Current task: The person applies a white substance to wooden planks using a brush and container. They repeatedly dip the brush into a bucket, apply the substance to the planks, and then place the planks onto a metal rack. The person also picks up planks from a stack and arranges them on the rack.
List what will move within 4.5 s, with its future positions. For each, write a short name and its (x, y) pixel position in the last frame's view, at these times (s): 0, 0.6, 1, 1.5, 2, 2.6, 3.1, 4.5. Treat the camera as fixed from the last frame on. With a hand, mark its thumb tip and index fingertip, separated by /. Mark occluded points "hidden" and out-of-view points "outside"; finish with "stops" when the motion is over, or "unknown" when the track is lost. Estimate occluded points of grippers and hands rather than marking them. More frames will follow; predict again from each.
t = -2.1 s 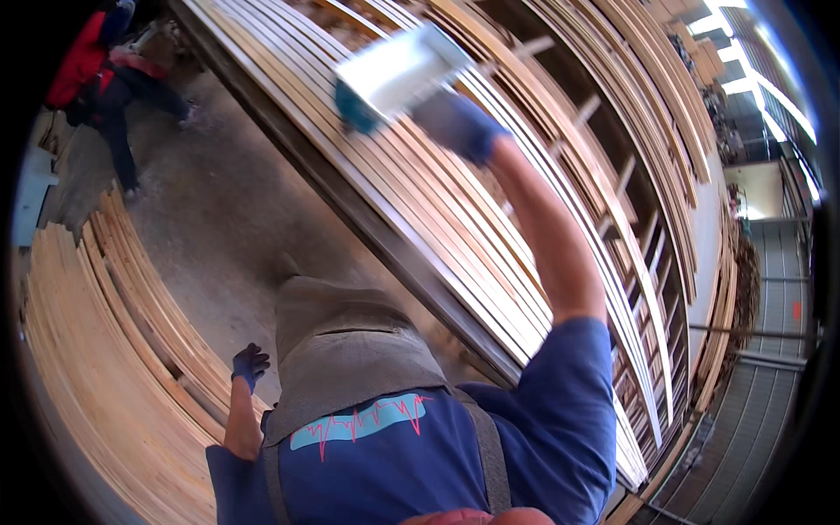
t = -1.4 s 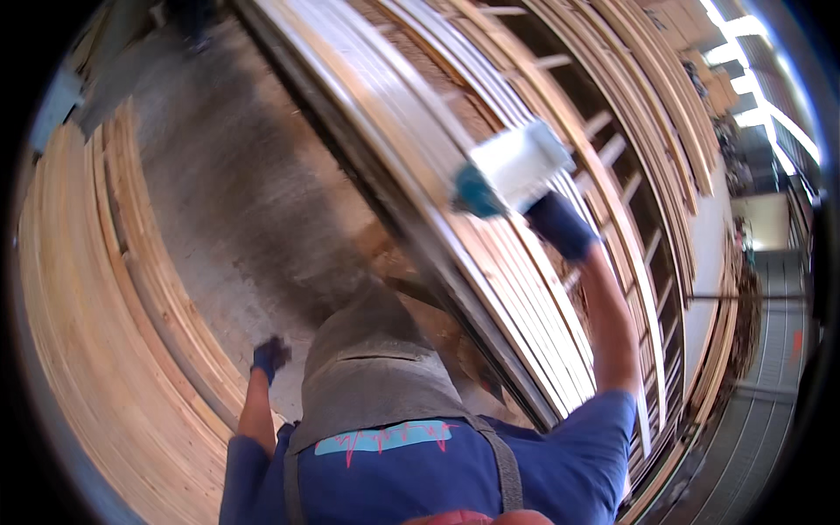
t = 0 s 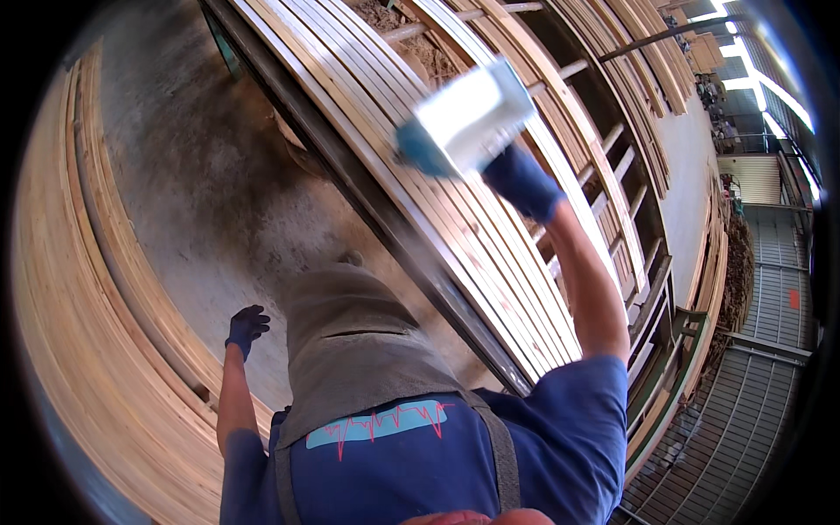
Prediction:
teal and white glue applicator box: (466, 121) (557, 270) (599, 372) (608, 420) (596, 378) (594, 414) (628, 404) (621, 371)
left hand: (256, 307)/(262, 309) (324, 405)/(329, 407) (382, 426)/(384, 426) (407, 423)/(405, 422) (388, 434)/(388, 435) (384, 423)/(385, 423) (402, 429)/(400, 429) (368, 437)/(370, 437)
right hand: (476, 162)/(470, 153) (564, 301)/(558, 293) (598, 389)/(594, 380) (605, 435)/(606, 430) (593, 398)/(594, 387) (591, 428)/(592, 421) (625, 417)/(626, 412) (614, 388)/(615, 379)

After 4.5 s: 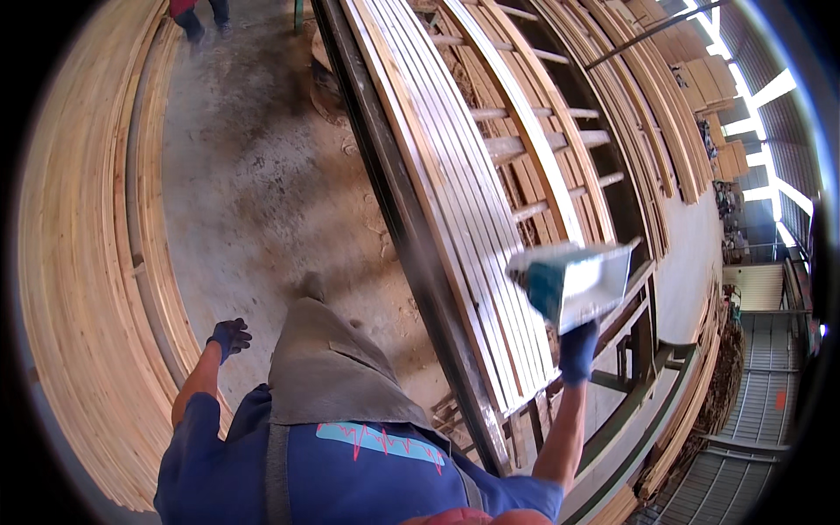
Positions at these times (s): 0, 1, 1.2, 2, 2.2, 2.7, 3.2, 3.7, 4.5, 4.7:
teal and white glue applicator box: (575, 285) (400, 7) outside outside outside outside outside stops
left hand: (243, 321)/(246, 329) (253, 144)/(256, 151) (259, 90)/(260, 97) (211, 15)/(213, 20) outside/(216, 4) outside/(213, 0) outside outside outside outside
right hand: (565, 315)/(567, 302) (401, 29)/(399, 27) outside outside outside outside outside stops

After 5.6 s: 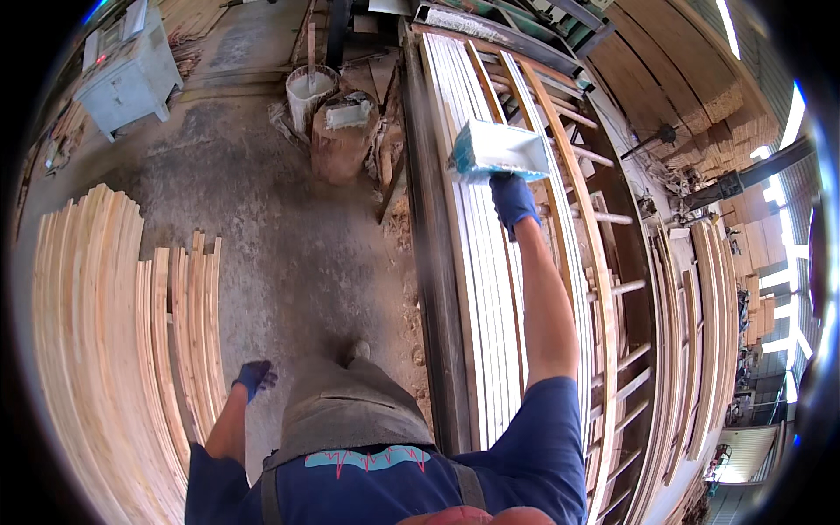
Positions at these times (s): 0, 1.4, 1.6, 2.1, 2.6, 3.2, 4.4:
teal and white glue applicator box: (500, 152) (535, 484) (542, 394) (524, 140) (496, 75) (475, 30) (357, 114)
left hand: (270, 365)/(275, 371) (298, 238)/(293, 247) (328, 233)/(332, 235) (415, 107)/(437, 101) (461, 37)/(477, 28) (426, 29)/(437, 27) (302, 94)/(309, 102)
right hand: (495, 174)/(496, 184) (506, 486)/(498, 491) (520, 412)/(522, 409) (510, 158)/(519, 162) (493, 88)/(493, 99) (474, 44)/(474, 49) (354, 120)/(356, 124)

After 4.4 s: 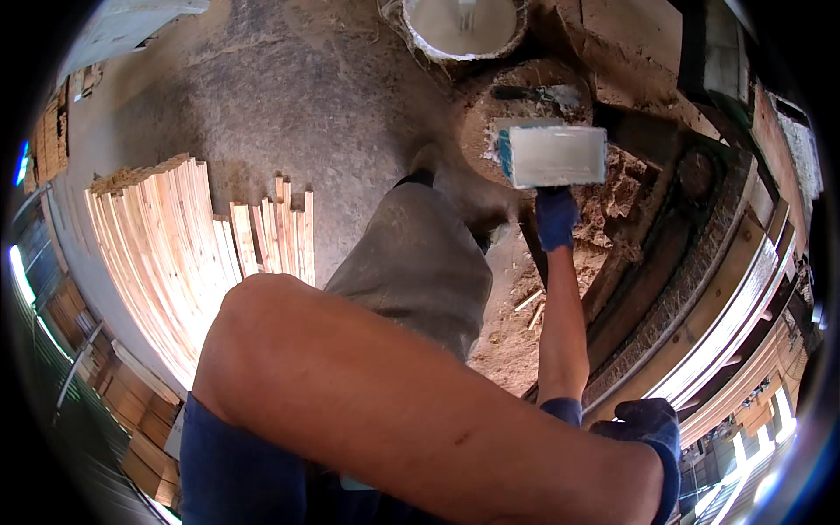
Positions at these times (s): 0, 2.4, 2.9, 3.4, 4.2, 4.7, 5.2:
long bare wooden plank: (724, 361) (724, 361) (724, 361) (721, 360) (650, 394) stops
bunch of glue-edged wooden planks: (570, 466) (570, 466) (649, 300) (617, 297) (643, 353) (637, 362) (645, 316)
left hand: (430, 440)/(443, 424) (776, 171)/(782, 170) (773, 249)/(771, 249) (796, 232)/(792, 223) (772, 219)/(772, 221) (774, 242)/(771, 223) (760, 260)/(760, 236)
right hand: (541, 182)/(544, 177) (625, 399)/(621, 392) (638, 403)/(641, 400) (644, 417)/(650, 403) (650, 419)/(654, 404) (653, 417)/(655, 402) (622, 411)/(620, 395)

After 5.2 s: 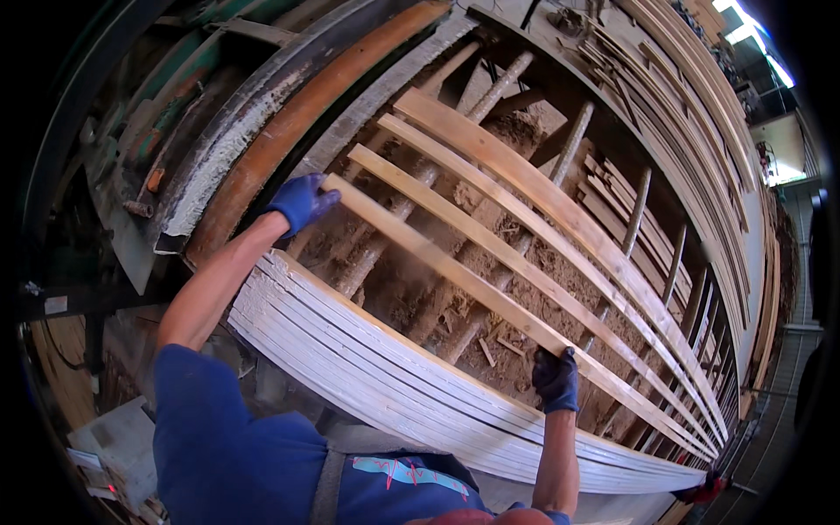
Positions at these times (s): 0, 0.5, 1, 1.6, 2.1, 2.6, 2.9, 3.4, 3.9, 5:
bunch of glue-edged wooden planks: (512, 256) (500, 228) (615, 195) stops
bunch of glue-edged wooden planks: (427, 378) (427, 378) (427, 378) (598, 367) (592, 363) (539, 282) (514, 259) (548, 217) (519, 265) (533, 239)
left hand: (343, 192)/(330, 185) (311, 177)/(304, 174) (259, 246)/(264, 243) (346, 103)/(361, 137) (315, 90)/(336, 105) (341, 128)/(349, 127) (339, 121)/(348, 124) (407, 100)/(381, 88) (344, 186)/(326, 165) (386, 111)/(370, 93)
right hand: (573, 343)/(553, 339) (565, 293)/(552, 291) (585, 253)/(571, 245) (539, 410)/(539, 393) (530, 346)/(524, 339) (549, 338)/(535, 332) (565, 321)/(553, 317) (594, 268)/(581, 261) (558, 340)/(541, 337) (636, 321)/(622, 325)

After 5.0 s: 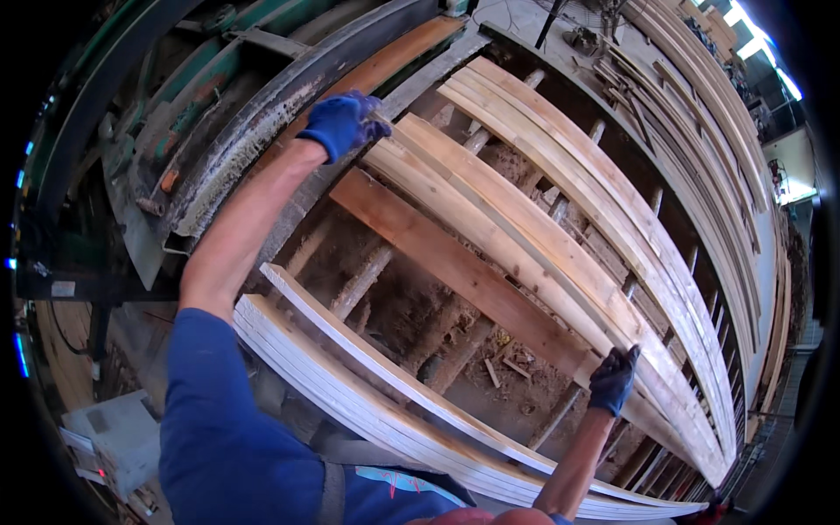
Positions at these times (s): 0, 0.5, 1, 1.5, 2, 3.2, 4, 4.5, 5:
bunch of glue-edged wooden planks: (538, 262) (521, 257) (543, 241) (531, 238) (493, 270) (559, 215) (594, 245) stops
bunch of glue-edged wooden planks: (407, 427) (407, 427) (407, 427) (407, 427) (407, 427) (407, 427) (445, 374) (486, 368) (551, 303)
left hand: (395, 128)/(380, 110) (380, 157)/(381, 139) (388, 94)/(395, 79) (401, 104)/(408, 94) (319, 231)/(325, 200) (216, 277)/(237, 267) (266, 206)/(303, 200) (284, 222)/(300, 212) (359, 162)/(353, 155)
right hand: (640, 349)/(626, 352) (598, 353)/(613, 324) (616, 312)/(630, 309) (605, 292)/(615, 282) (562, 405)/(573, 399) (594, 332)/(598, 327) (478, 463)/(471, 461) (523, 427)/(515, 404) (578, 364)/(570, 342)

